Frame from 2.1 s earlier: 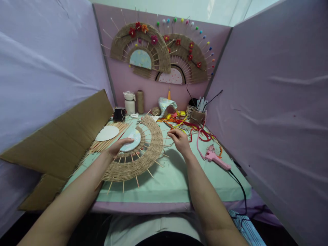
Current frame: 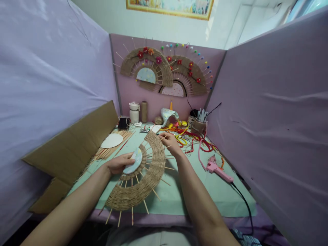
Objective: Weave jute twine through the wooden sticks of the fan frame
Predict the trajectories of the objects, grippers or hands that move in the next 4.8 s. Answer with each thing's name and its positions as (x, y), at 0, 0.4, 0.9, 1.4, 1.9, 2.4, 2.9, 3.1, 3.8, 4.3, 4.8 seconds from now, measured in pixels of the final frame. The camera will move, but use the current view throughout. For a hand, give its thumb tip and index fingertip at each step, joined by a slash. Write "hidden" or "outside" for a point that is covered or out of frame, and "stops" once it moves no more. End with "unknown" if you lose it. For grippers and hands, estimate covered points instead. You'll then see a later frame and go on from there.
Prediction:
half-round woven fan frame with wooden sticks: (143, 174) (144, 176) (143, 183) (142, 187) (142, 192) (147, 181) (150, 178) (151, 178) (149, 186) (148, 188) (146, 185)
jute twine strand: (163, 139) (166, 140) (167, 138) (167, 138) (168, 143) (165, 140) (166, 140) (167, 140) (161, 143) (162, 141) (159, 145)
left hand: (135, 162)/(141, 158) (138, 164)/(144, 161) (136, 169)/(143, 168) (136, 173)/(144, 170) (135, 177)/(146, 174) (141, 168)/(147, 164) (146, 167)/(150, 160) (147, 167)/(151, 160) (159, 140)/(159, 143) (157, 141)/(157, 143) (152, 137)/(153, 139)
right hand: (158, 136)/(158, 140) (164, 136)/(164, 137) (166, 136)/(166, 137) (168, 136)/(167, 136) (166, 139)/(167, 141) (163, 139)/(164, 141) unknown

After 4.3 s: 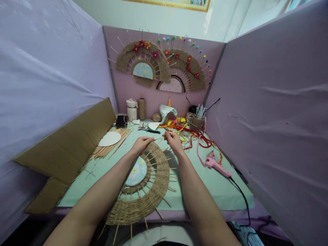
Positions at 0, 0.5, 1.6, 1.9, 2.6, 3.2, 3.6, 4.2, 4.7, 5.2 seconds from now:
half-round woven fan frame with wooden sticks: (147, 184) (144, 182) (147, 172) (145, 172) (145, 171) (144, 168) (144, 165) (144, 161) (151, 161) (149, 160)
jute twine strand: (160, 138) (158, 142) (163, 136) (164, 135) (164, 138) (167, 133) (165, 135) (161, 137) (164, 136) (166, 133)
left hand: (155, 138)/(156, 140) (150, 134)/(151, 136) (147, 143)/(152, 133) (146, 143)/(152, 133) (145, 142)/(152, 130) (141, 139)/(144, 137) (138, 136)/(138, 136) (136, 134)/(138, 133) (139, 138)/(144, 137) (141, 144)/(145, 135)
right hand: (165, 131)/(163, 136) (159, 139)/(158, 143) (167, 130)/(161, 136) (168, 128)/(162, 134) (166, 130)/(159, 139) (169, 129)/(166, 133) (168, 130)/(163, 135) (162, 134)/(160, 137) (163, 134)/(162, 136) (169, 128)/(163, 135)

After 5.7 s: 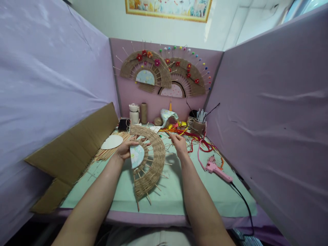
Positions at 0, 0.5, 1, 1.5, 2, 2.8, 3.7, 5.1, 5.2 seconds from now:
half-round woven fan frame with wooden sticks: (148, 159) (147, 157) (136, 137) (146, 148) (146, 147) (145, 144) (149, 141) (133, 129) (133, 129)
jute twine strand: (169, 137) (167, 138) (165, 140) (165, 146) (167, 143) (167, 142) (167, 147) (162, 147) (161, 147)
left hand: (139, 144)/(143, 135) (138, 143)/(142, 135) (124, 134)/(127, 125) (133, 139)/(136, 133) (134, 138)/(138, 129) (134, 137)/(137, 130) (143, 140)/(149, 135) (135, 136)/(140, 128) (135, 136)/(140, 128)
right hand: (171, 133)/(169, 139) (172, 132)/(167, 138) (167, 138)/(166, 140) (161, 143)/(161, 131) (167, 135)/(164, 134) (171, 132)/(166, 137) (165, 136)/(165, 138) (162, 137)/(159, 139) (159, 140)/(157, 141)

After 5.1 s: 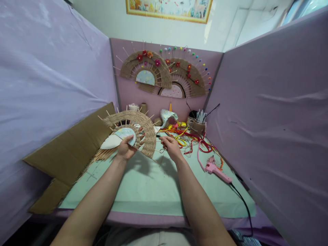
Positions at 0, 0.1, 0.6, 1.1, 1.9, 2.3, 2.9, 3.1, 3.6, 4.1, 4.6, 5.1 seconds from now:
half-round woven fan frame with wooden sticks: (132, 129) (132, 129) (129, 128) (122, 125) (118, 124) (115, 123) (121, 125) (121, 125) (126, 126) (134, 133) (134, 132) (139, 134)
jute twine strand: (161, 147) (161, 148) (161, 147) (158, 145) (152, 147) (147, 152) (153, 149) (153, 149) (155, 146) (156, 146) (154, 147) (156, 145)
left hand: (135, 136)/(140, 128) (134, 136)/(140, 128) (133, 135)/(137, 127) (129, 133)/(131, 125) (126, 131)/(127, 123) (125, 131)/(128, 123) (129, 133)/(133, 126) (127, 132)/(131, 125) (129, 134)/(134, 126) (133, 138)/(138, 131) (131, 137)/(137, 132) (135, 135)/(133, 131)
right hand: (162, 138)/(159, 139) (159, 140)/(157, 142) (158, 141)/(156, 142) (158, 141)/(158, 144) (153, 147)/(150, 149) (145, 153)/(142, 157) (152, 147)/(152, 150) (152, 146)/(153, 150) (155, 143)/(155, 146) stops

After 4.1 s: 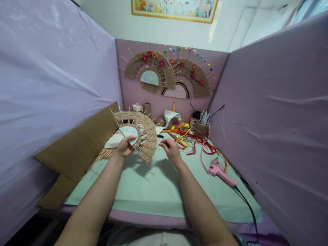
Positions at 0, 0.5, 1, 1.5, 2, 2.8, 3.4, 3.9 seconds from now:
half-round woven fan frame with wooden sticks: (138, 132) (138, 131) (143, 133) (143, 135) (143, 138) (143, 139) (143, 140) (143, 141)
jute twine strand: (159, 146) (158, 147) (160, 145) (159, 147) (160, 146) (162, 144) (163, 143) (165, 141)
left hand: (136, 137)/(142, 131) (134, 136)/(141, 132) (138, 134)/(137, 131) (135, 131)/(135, 129) (136, 133)/(136, 131) (136, 133)/(138, 130) (136, 134)/(139, 132) (137, 135)/(139, 133)
right hand: (160, 142)/(160, 145) (158, 144)/(159, 148) (159, 143)/(159, 146) (159, 145)/(158, 147) (161, 143)/(162, 145) (162, 142)/(164, 145) (163, 141)/(162, 143) (166, 139)/(169, 143)

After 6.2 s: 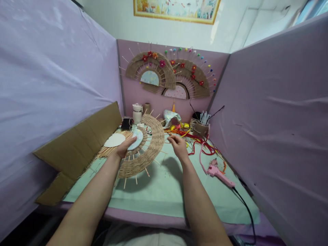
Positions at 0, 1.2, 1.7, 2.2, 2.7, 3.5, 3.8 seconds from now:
half-round woven fan frame with wooden sticks: (144, 148) (149, 155) (150, 156) (145, 163) (145, 169) (145, 175) (147, 178)
left hand: (138, 138)/(141, 138) (145, 145)/(146, 144) (145, 146)/(146, 145) (142, 151)/(142, 153) (142, 156)/(144, 156) (141, 158)/(147, 159) (141, 162)/(148, 162)
right hand: (169, 137)/(168, 140) (172, 136)/(172, 139) (173, 136)/(170, 137) (173, 136)/(172, 137) (174, 136)/(174, 136) (168, 139)/(168, 141) (169, 139)/(169, 140)

